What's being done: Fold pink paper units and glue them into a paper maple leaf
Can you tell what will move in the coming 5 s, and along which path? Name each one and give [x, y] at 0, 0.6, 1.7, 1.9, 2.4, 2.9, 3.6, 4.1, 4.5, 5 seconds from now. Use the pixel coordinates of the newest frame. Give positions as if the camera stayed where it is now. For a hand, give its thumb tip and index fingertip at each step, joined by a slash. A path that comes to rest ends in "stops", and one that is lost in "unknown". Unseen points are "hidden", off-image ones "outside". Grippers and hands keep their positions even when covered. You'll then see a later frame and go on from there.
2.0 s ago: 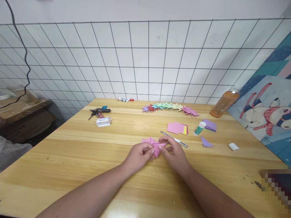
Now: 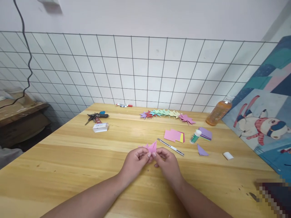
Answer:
small folded pink paper unit: [152, 149] [152, 151] [151, 150] [151, 152] [153, 156] [153, 156] [154, 157] [151, 157] [149, 156] [150, 154]
left hand: [153, 154]/[152, 158] [153, 155]/[150, 160] [151, 157]/[151, 160] [151, 157]/[149, 161] [150, 161]/[151, 161] [149, 161]/[152, 163] [149, 162]/[155, 160] [149, 158]/[150, 156] [152, 157]/[150, 155] [152, 157]/[150, 155]
right hand: [152, 152]/[152, 153] [153, 154]/[154, 157] [157, 154]/[157, 158] [156, 156]/[155, 158] [154, 159]/[157, 164] [154, 157]/[153, 162] [157, 158]/[151, 154] [156, 160]/[152, 160] [161, 164]/[151, 159] [156, 159]/[154, 159]

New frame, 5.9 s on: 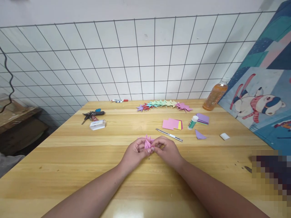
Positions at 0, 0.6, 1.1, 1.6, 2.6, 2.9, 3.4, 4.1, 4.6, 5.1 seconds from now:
small folded pink paper unit: [148, 144] [149, 144] [149, 144] [153, 146] [152, 150] [152, 148] [152, 150] [148, 147] stops
left hand: [154, 150]/[152, 143] [153, 149]/[149, 136] [153, 150]/[148, 135] [151, 148]/[149, 135] [152, 152]/[150, 138] [153, 149]/[152, 153] [151, 150]/[152, 154] [149, 144]/[150, 142] [150, 145]/[151, 146] [150, 145]/[150, 146]

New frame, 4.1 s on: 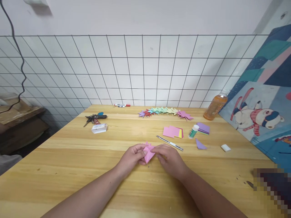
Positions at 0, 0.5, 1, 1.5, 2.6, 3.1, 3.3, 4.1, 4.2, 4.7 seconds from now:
left hand: [149, 151]/[151, 149] [151, 152]/[151, 153] [150, 152]/[150, 154] [151, 152]/[150, 154] [151, 151]/[151, 154] [150, 150]/[150, 154] [150, 150]/[151, 154] [150, 149]/[150, 146] [151, 151]/[151, 145] [152, 157]/[150, 145]
right hand: [159, 154]/[150, 152] [155, 155]/[150, 149] [155, 157]/[150, 149] [152, 154]/[151, 152] [154, 154]/[151, 153] [153, 155]/[152, 154] [155, 155]/[151, 153] [154, 156]/[149, 152] [153, 154]/[150, 153] [152, 157]/[154, 158]

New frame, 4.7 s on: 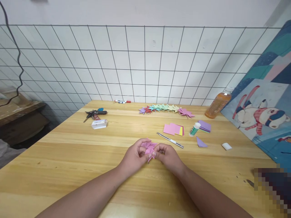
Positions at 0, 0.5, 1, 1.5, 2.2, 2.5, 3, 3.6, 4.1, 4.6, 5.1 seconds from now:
small folded pink paper unit: [151, 153] [151, 153] [168, 144] stops
pink paper maple leaf: [146, 145] [146, 145] [149, 146] [153, 151] [156, 164] [155, 163] [152, 160] [150, 153] [151, 153] stops
green and white glue stick: [195, 129] [195, 129] [195, 129] [195, 129] [180, 130] [169, 151] [164, 149] [164, 147] [168, 149] [161, 150] [162, 144]
left hand: [153, 154]/[150, 142] [152, 155]/[147, 135] [133, 148]/[146, 144] [146, 150]/[152, 147] [156, 175]/[161, 156] [156, 176]/[161, 158] [158, 179]/[161, 159] [161, 180]/[161, 161] [157, 179]/[160, 160] [160, 190]/[160, 160] [160, 189]/[160, 161]
right hand: [152, 154]/[154, 155] [151, 152]/[150, 148] [172, 140]/[171, 137] [208, 130]/[212, 125] [187, 130]/[184, 129] [167, 145]/[168, 148] [158, 145]/[162, 149] [160, 143]/[162, 148] [167, 142]/[168, 146] [159, 145]/[161, 149] [160, 140]/[163, 143]

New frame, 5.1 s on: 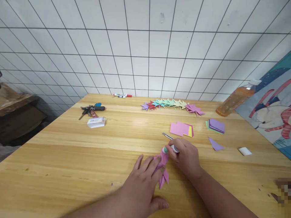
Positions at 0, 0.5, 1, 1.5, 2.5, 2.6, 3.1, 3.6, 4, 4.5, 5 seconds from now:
small folded pink paper unit: [176, 147] [176, 147] [176, 147] [176, 147] [180, 152] [183, 153] [170, 153] [163, 154] [163, 156] stops
pink paper maple leaf: [163, 168] [163, 169] [163, 173] [166, 176] stops
green and white glue stick: [170, 149] [173, 162] [180, 141] [215, 126] [212, 130] stops
left hand: [170, 207]/[168, 169] [170, 204]/[167, 166] [169, 205]/[167, 169] [164, 193]/[166, 170] [162, 189]/[165, 169] [162, 189]/[166, 170] [162, 190]/[164, 167] [163, 192]/[164, 166] stops
right hand: [168, 144]/[171, 147] [170, 157]/[172, 161] [183, 139]/[183, 138] [210, 127]/[214, 123] [183, 151]/[175, 151] [187, 152]/[180, 154] [171, 150]/[171, 150] [169, 153]/[169, 152] [171, 156]/[171, 155] [168, 156]/[168, 156] [165, 154]/[167, 156]

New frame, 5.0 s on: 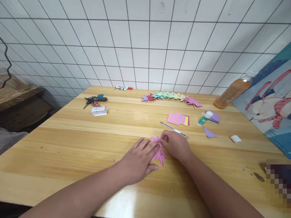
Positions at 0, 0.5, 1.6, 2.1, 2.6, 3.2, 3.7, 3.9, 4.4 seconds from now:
small folded pink paper unit: [158, 141] [157, 142] [154, 134] [151, 137] [151, 138] [149, 135] [153, 136] stops
pink paper maple leaf: [160, 153] [159, 153] [154, 139] [152, 142] [152, 143] [149, 140] [153, 141] stops
left hand: [158, 168]/[161, 146] [160, 169]/[162, 147] [150, 142]/[151, 135] [150, 140]/[148, 136] [149, 150]/[150, 138] [143, 140]/[141, 131] [148, 142]/[147, 128] [146, 133]/[145, 125] [142, 128]/[142, 125]
right hand: [161, 140]/[163, 141] [159, 135]/[164, 140] [158, 141]/[158, 137] [165, 135]/[161, 136] [175, 139]/[162, 135] [173, 137]/[167, 136] [180, 129]/[181, 131] [168, 162]/[165, 154] [167, 146]/[160, 150]

